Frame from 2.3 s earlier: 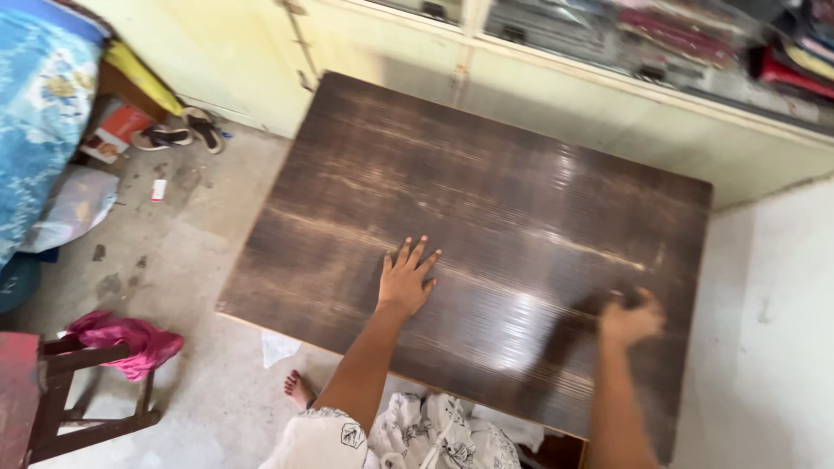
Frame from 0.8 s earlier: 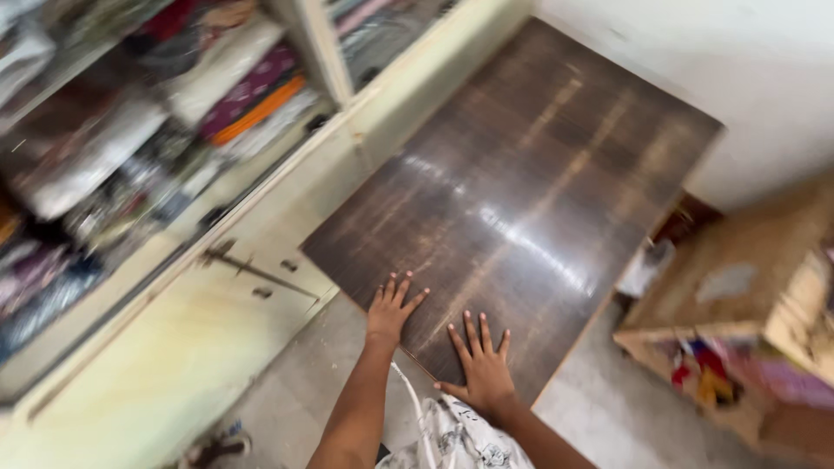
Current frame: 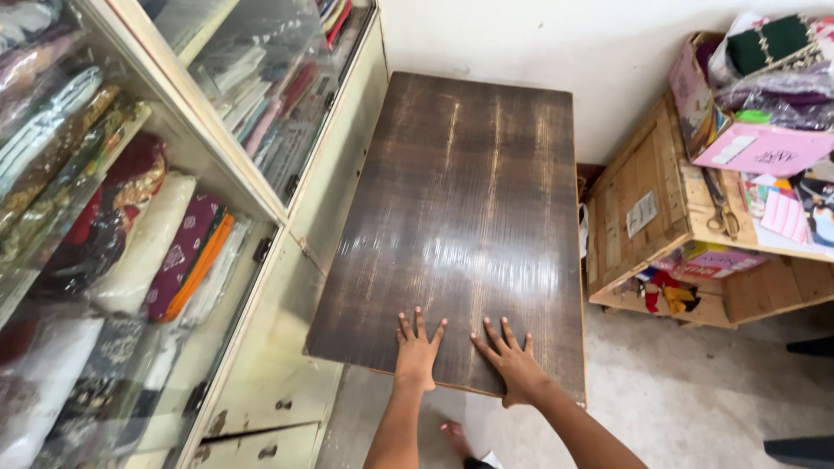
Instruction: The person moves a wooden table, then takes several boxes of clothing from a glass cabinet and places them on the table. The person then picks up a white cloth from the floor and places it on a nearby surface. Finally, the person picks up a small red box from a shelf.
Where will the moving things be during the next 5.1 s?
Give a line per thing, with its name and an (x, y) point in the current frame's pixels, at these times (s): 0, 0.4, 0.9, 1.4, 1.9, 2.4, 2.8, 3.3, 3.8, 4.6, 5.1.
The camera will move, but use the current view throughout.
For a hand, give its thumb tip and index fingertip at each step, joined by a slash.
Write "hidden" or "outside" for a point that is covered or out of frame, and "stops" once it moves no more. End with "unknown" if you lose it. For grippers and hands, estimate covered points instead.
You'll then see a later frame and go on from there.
dark wooden table: (467, 215) (454, 208) (441, 201) (415, 199) (388, 205) (386, 227) (366, 218) stops
yellow and red Mamta box: (572, 181) (572, 181) (572, 181) (572, 181) (572, 181) (572, 181) (572, 181) (572, 181) (551, 147) (565, 216) (574, 195)
left hand: (424, 387)/(443, 318) (394, 364)/(420, 297) (397, 370)/(405, 317) (459, 364)/(460, 334) (515, 316)/(506, 288) (522, 241)/(519, 214) (542, 189)/(547, 170) (545, 200)/(544, 184) (536, 210)/(533, 196) (556, 213)/(545, 206) (580, 198)/(566, 189)
right hand: (510, 409)/(473, 335) (474, 389)/(446, 317) (458, 384)/(434, 314) (481, 371)/(472, 334) (544, 313)/(537, 276) (544, 234)/(536, 206) (550, 179)/(551, 165) (561, 183)/(553, 190) (565, 175)/(560, 177) (559, 231)/(542, 228) (575, 196)/(559, 191)

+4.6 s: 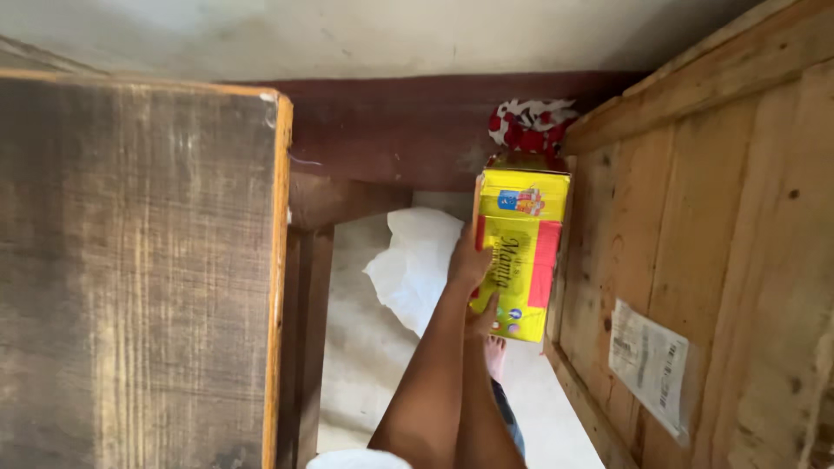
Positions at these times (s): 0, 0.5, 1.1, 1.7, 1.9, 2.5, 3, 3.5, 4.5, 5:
dark wooden table: (117, 300) (117, 300) (199, 349) (135, 328) (127, 340) (177, 356) (171, 436) (108, 450) outside outside
yellow and red Mamta box: (519, 254) (530, 229) (510, 240) stops
left hand: (498, 246)/(482, 215) (531, 290)/(503, 247) outside outside outside outside outside outside outside outside
right hand: (507, 273)/(480, 250) (525, 263)/(492, 233) outside outside outside outside outside outside outside outside

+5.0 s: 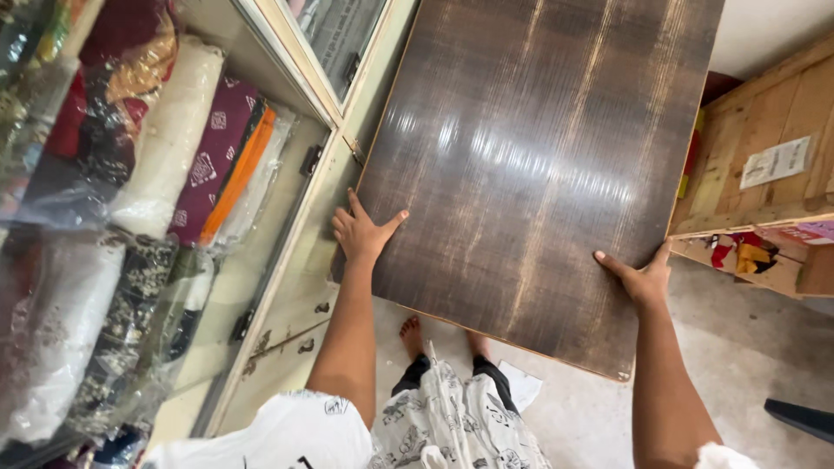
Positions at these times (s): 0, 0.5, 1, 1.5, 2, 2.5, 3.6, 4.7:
dark wooden table: (534, 143) (540, 129) (540, 110) (568, 35) (582, 53) (618, 56) stops
left hand: (407, 214)/(347, 189) (454, 325)/(464, 262) (448, 302)/(460, 248) (459, 233)/(485, 184) (468, 224)/(474, 182) (432, 243)/(420, 209) (305, 347)/(313, 345) outside
right hand: (599, 257)/(670, 239) (446, 324)/(482, 267) (457, 313)/(461, 235) (486, 245)/(483, 168) (475, 225)/(474, 150) (412, 232)/(411, 204) (310, 378)/(286, 384) (57, 390)/outside

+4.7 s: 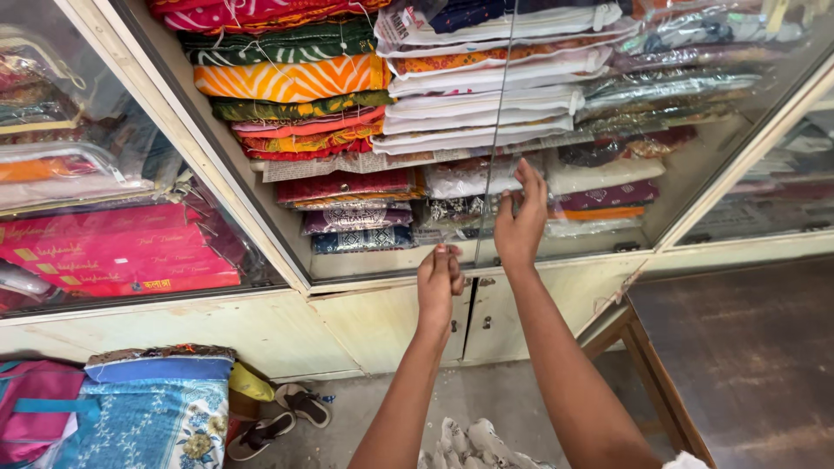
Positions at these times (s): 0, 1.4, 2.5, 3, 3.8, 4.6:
left hand: (441, 244)/(459, 253) (294, 274)/(325, 273) outside outside outside outside
right hand: (510, 195)/(520, 158) (314, 213)/(286, 180) outside outside outside outside

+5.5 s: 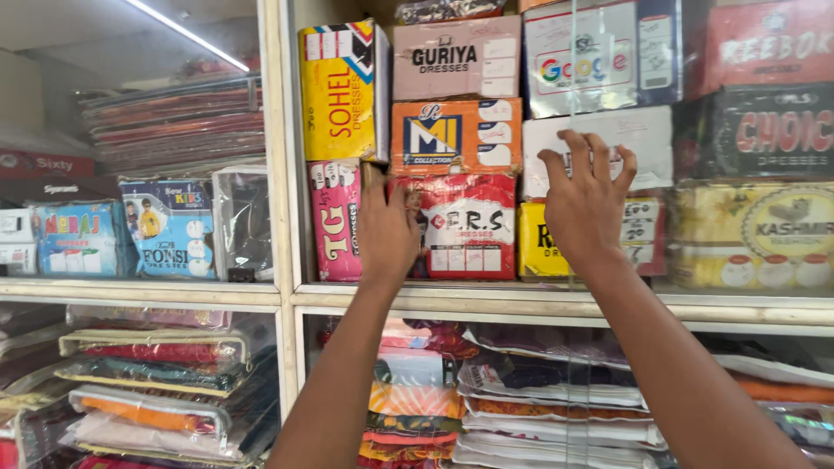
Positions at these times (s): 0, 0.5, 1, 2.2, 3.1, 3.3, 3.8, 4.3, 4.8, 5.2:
sliding glass cabinet door: (710, 137) (540, 161) stops
yellow Sohel Dresses box: (341, 91) (341, 91) (341, 91) (341, 93) (336, 92) (338, 95) (342, 87) (321, 70) (360, 183) (457, 310)
left hand: (403, 212)/(397, 188) (338, 197)/(329, 165) (362, 176)/(327, 140) (368, 181)/(347, 164) (363, 195)/(345, 161) (363, 197)/(347, 163) (338, 184)/(320, 153) (257, 135)/(276, 112) (279, 242)/(314, 224) (324, 349)/(372, 331)
right hand: (555, 184)/(542, 158) (390, 160)/(374, 134) (386, 151)/(382, 129) (395, 161)/(395, 151) (380, 128)/(388, 119) (373, 127)/(382, 113) (379, 119)/(383, 128) (347, 99)/(371, 114) (440, 249)/(436, 214) outside/(562, 438)

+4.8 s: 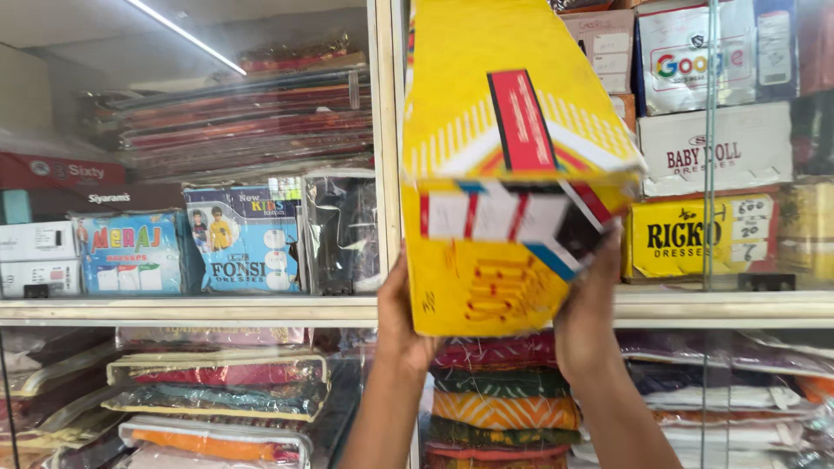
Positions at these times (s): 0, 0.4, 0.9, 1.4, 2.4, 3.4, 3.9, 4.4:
yellow Sohel Dresses box: (508, 182) (600, 313) outside hidden outside outside outside outside
left hand: (403, 247)/(433, 227) (465, 359)/(504, 338) outside outside outside outside outside outside
right hand: (614, 249)/(579, 213) outside/(692, 441) unknown

